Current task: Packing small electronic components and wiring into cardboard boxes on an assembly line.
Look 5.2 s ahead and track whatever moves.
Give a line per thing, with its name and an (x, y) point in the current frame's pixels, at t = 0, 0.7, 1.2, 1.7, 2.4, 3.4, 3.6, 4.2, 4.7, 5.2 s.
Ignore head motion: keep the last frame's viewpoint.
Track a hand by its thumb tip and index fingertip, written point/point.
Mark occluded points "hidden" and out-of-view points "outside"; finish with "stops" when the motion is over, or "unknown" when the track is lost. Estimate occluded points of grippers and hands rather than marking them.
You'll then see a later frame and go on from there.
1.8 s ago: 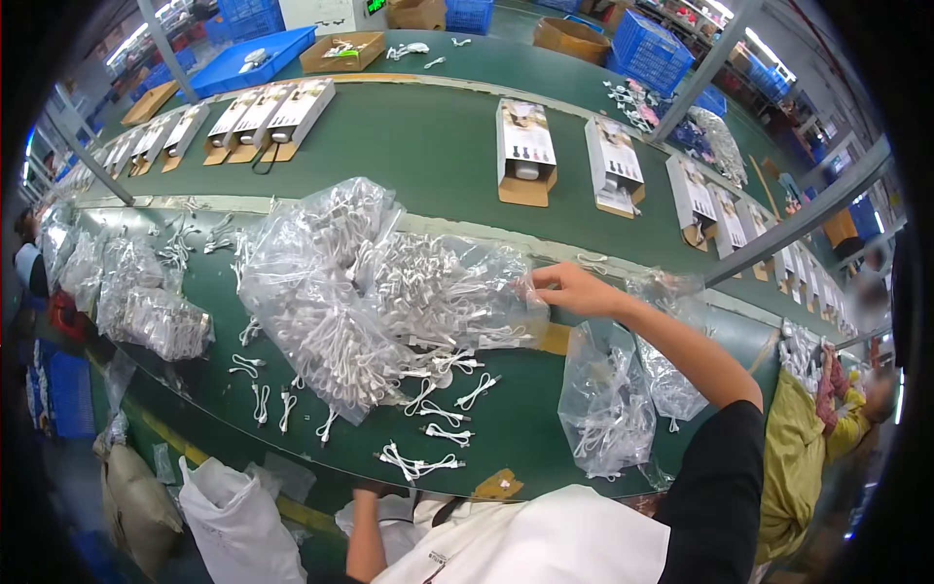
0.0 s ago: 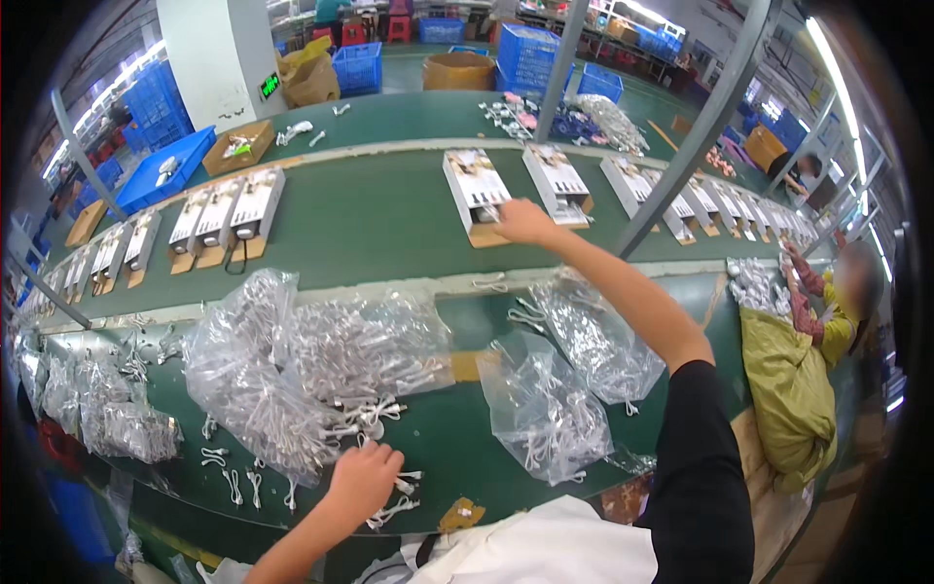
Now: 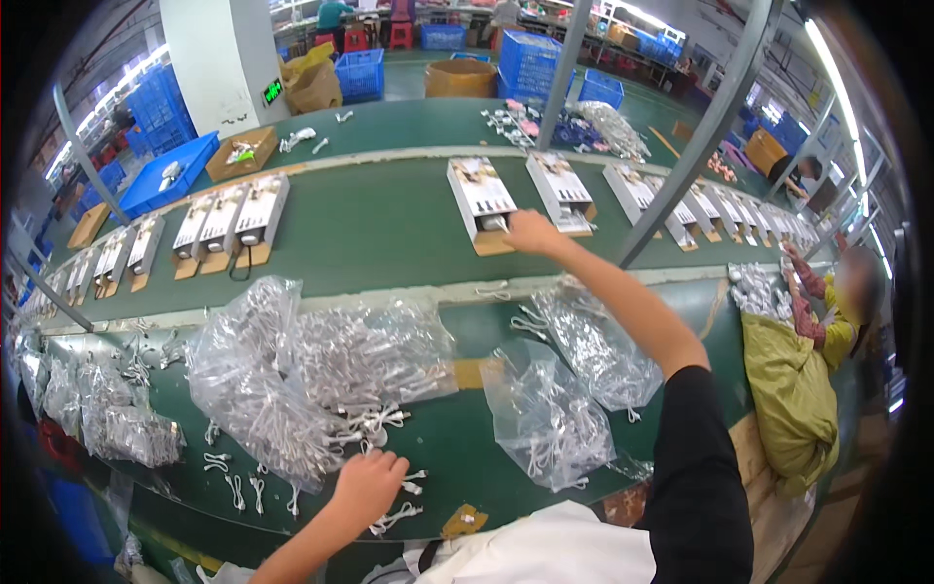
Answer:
coiled white cable: (412, 480) (263, 307) hidden hidden hidden hidden hidden hidden hidden hidden
coiled white cable: hidden hidden hidden hidden hidden (469, 355) (483, 342) (386, 241) (414, 235) (449, 225)
left hand: (390, 485)/(392, 476) (277, 308)/(270, 306) (256, 241)/(249, 242) (307, 227)/(306, 231) (402, 450)/(404, 420) (379, 375)/(379, 356) (374, 344)/(372, 333) (372, 238)/(368, 241) (383, 232)/(374, 229) (413, 241)/(416, 230)
right hand: (489, 243)/(500, 236) (509, 263)/(511, 249) (653, 410)/(660, 393) (660, 429)/(668, 409) (664, 429)/(673, 407) stops

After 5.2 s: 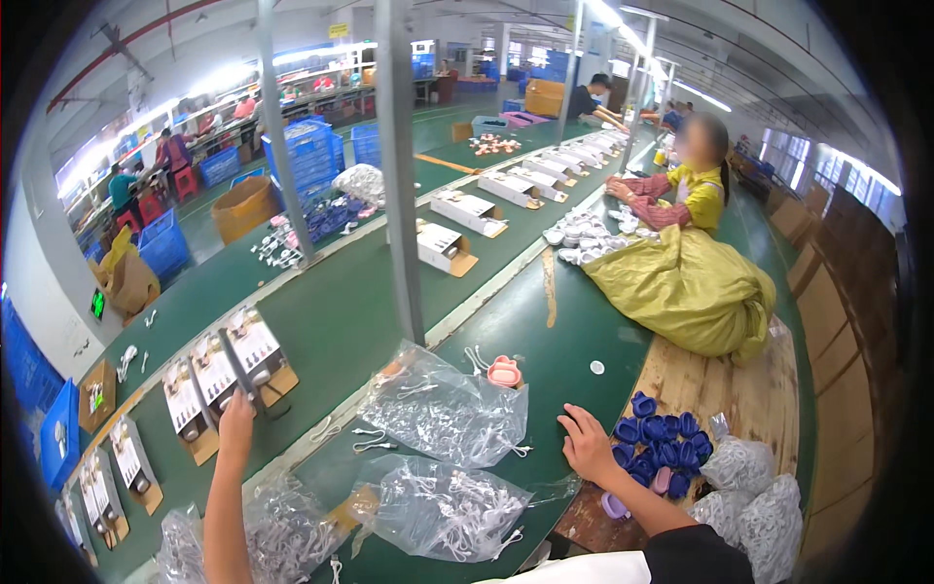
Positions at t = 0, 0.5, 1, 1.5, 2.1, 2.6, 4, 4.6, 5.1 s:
coiled white cable: (248, 397) (302, 354) (302, 354) (302, 354) (302, 354) (302, 354) hidden hidden hidden
coiled white cable: hidden hidden hidden hidden hidden hidden hidden (289, 515) (275, 415)
coiled white cable: hidden hidden hidden hidden hidden hidden hidden (251, 502) (215, 475)
left hand: (248, 410)/(245, 398) (222, 422)/(219, 413) (250, 421)/(241, 412) (304, 547)/(306, 513) outside/(330, 577) outside/(315, 583) (311, 566)/(304, 558) (274, 502)/(269, 504) (226, 472)/(223, 476)
right hand: (570, 441)/(565, 419) (575, 435)/(566, 415) (575, 442)/(570, 420) (588, 425)/(577, 404) (585, 423)/(574, 403) (579, 433)/(571, 412) (575, 439)/(571, 415) (320, 497)/(312, 479) (291, 418)/(305, 411)

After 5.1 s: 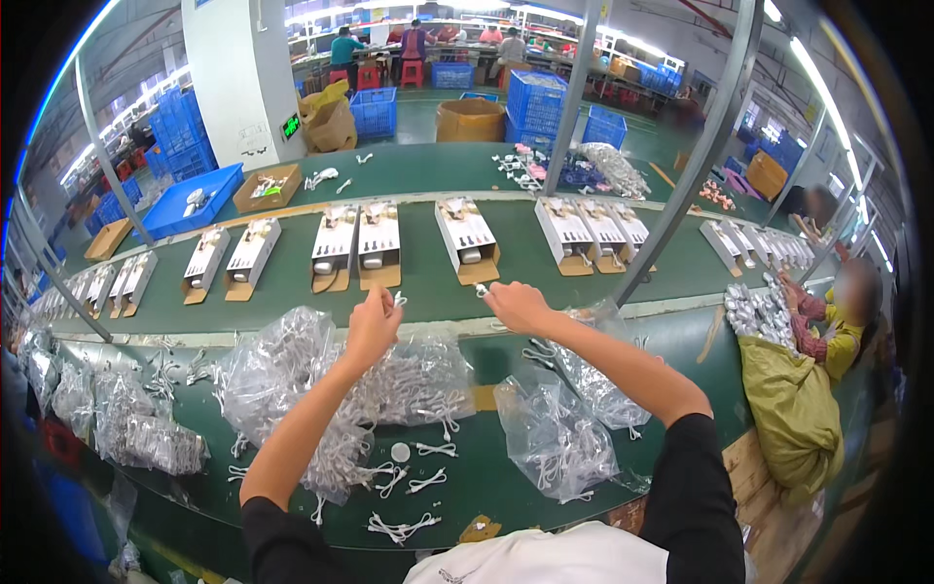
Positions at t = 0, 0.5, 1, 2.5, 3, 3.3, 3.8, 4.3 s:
open white product box: (334, 245) (334, 245) (334, 245) (334, 245) (465, 233) (446, 233) (470, 230) (513, 227)
coiled white cable: (482, 291) (513, 257) (523, 263) hidden hidden hidden hidden hidden
coiled white cable: (397, 301) (413, 282) (428, 266) hidden hidden hidden hidden hidden
coiled white cable: hidden hidden (450, 418) (427, 283) hidden hidden hidden hidden
left hand: (401, 306)/(393, 308) (416, 274)/(412, 268) (439, 446)/(444, 440) (427, 290)/(419, 290) (458, 280)/(458, 278) (443, 285)/(440, 284) (480, 282)/(484, 272) (468, 282)/(474, 270)
right hand: (487, 302)/(498, 305) (501, 265)/(511, 260) (486, 321)/(482, 312) (459, 277)/(460, 277) (436, 211)/(448, 202) (426, 208)/(439, 207) (438, 206)/(451, 193) (456, 314)/(457, 294)

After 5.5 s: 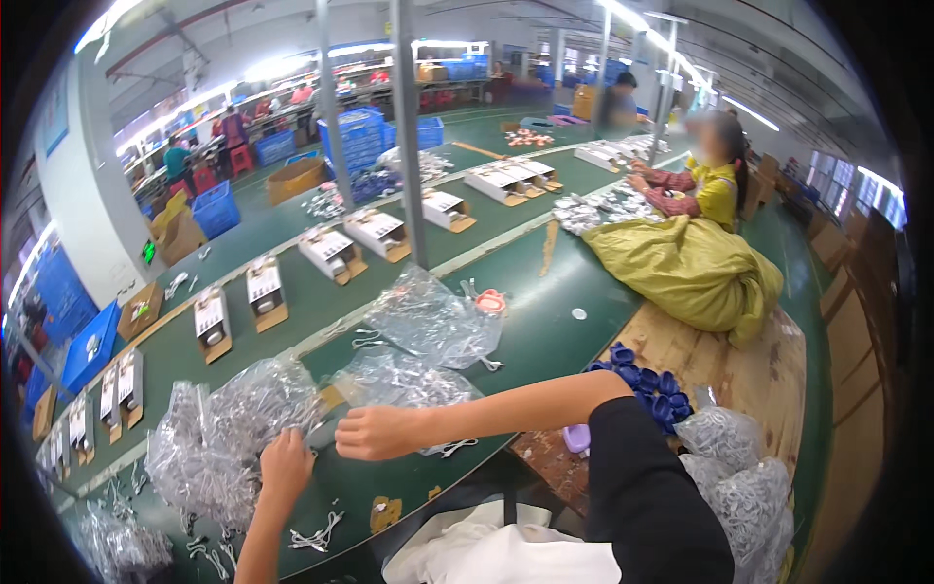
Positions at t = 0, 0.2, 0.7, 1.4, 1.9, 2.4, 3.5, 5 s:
coiled white cable: hidden (306, 423) (298, 411) (330, 288) (339, 275) hidden hidden hidden
coiled white cable: hidden hidden hidden hidden (274, 450) hidden (309, 285) hidden
left hand: (304, 451)/(298, 444) (310, 437)/(306, 425) (303, 426)/(297, 406) (308, 476)/(310, 461) (272, 458)/(271, 438) (295, 313)/(304, 300) (307, 304)/(308, 301) (283, 498)/(276, 467)
right hand: (362, 453)/(353, 444) (331, 422)/(321, 408) (323, 412)/(322, 407) (328, 292)/(343, 292) (332, 281)/(340, 286) (377, 310)/(367, 294) (428, 367)/(419, 355) (426, 356)/(419, 351)

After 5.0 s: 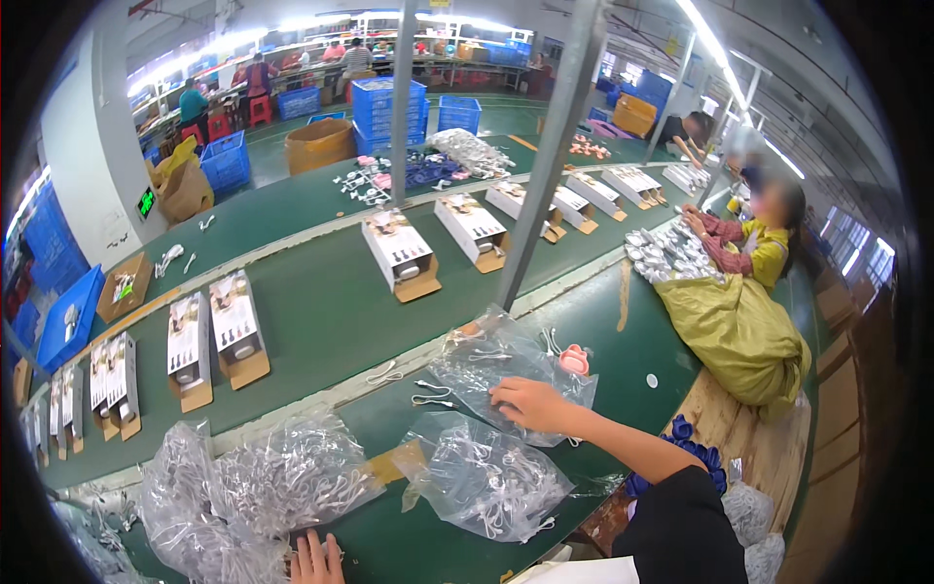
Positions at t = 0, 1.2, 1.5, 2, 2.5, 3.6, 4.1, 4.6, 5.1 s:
clear plastic bag of white cables: (299, 473) (299, 473) (299, 473) (299, 473) (299, 473) (278, 483) (259, 474) (257, 485) (284, 491)
coiled white cable: hidden (323, 451) (320, 400) (321, 375) (336, 323) hidden hidden hidden hidden
coiled white cable: hidden (303, 455) (310, 401) (290, 402) hidden (373, 308) stops
left hand: (337, 569)/(328, 539) (333, 469)/(322, 463) (332, 414)/(313, 420) (311, 405)/(308, 394) (293, 352)/(291, 347) (223, 501)/(217, 521) (177, 471)/(171, 502) (182, 485)/(180, 514) (202, 535)/(199, 535)
right hand: (504, 411)/(497, 404) (357, 459)/(343, 438) (333, 431)/(333, 413) (334, 388)/(334, 382) (331, 328)/(343, 320) (336, 444)/(294, 434) (340, 487)/(290, 451) (325, 481)/(295, 453) (364, 441)/(351, 438)

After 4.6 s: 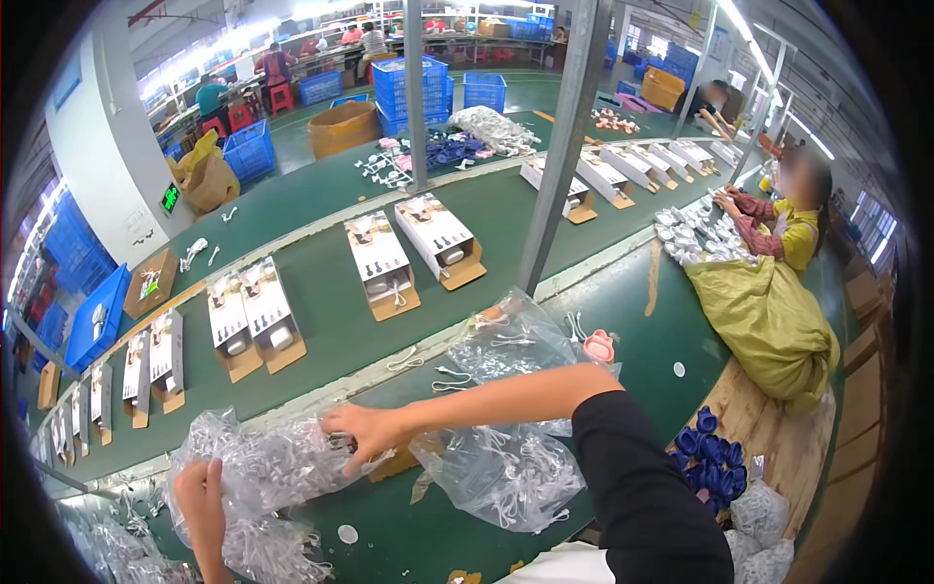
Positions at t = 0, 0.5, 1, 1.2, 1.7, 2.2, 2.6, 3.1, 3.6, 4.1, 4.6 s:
clear plastic bag of white cables: (285, 464) (311, 470) stops
bunch of white cables: hidden (383, 439) (358, 432) (349, 434) stops
coiled white cable: hidden hidden hidden (383, 387) (362, 340) hidden hidden hidden hidden hidden hidden
coiled white cable: hidden hidden hidden hidden hidden hidden (412, 400) (409, 398) (372, 332) hidden hidden
left hand: (212, 464)/(208, 490) (228, 510)/(226, 510) outside outside outside outside outside stops
right hand: (351, 462)/(324, 434) (391, 424)/(379, 421) (397, 392)/(384, 385) (398, 386)/(389, 381) (375, 336)/(370, 331) (392, 378)/(371, 360) (403, 387)/(398, 378) (414, 402)/(420, 390) (384, 339)/(393, 336) (411, 277)/(410, 266) (405, 370)/(393, 356)

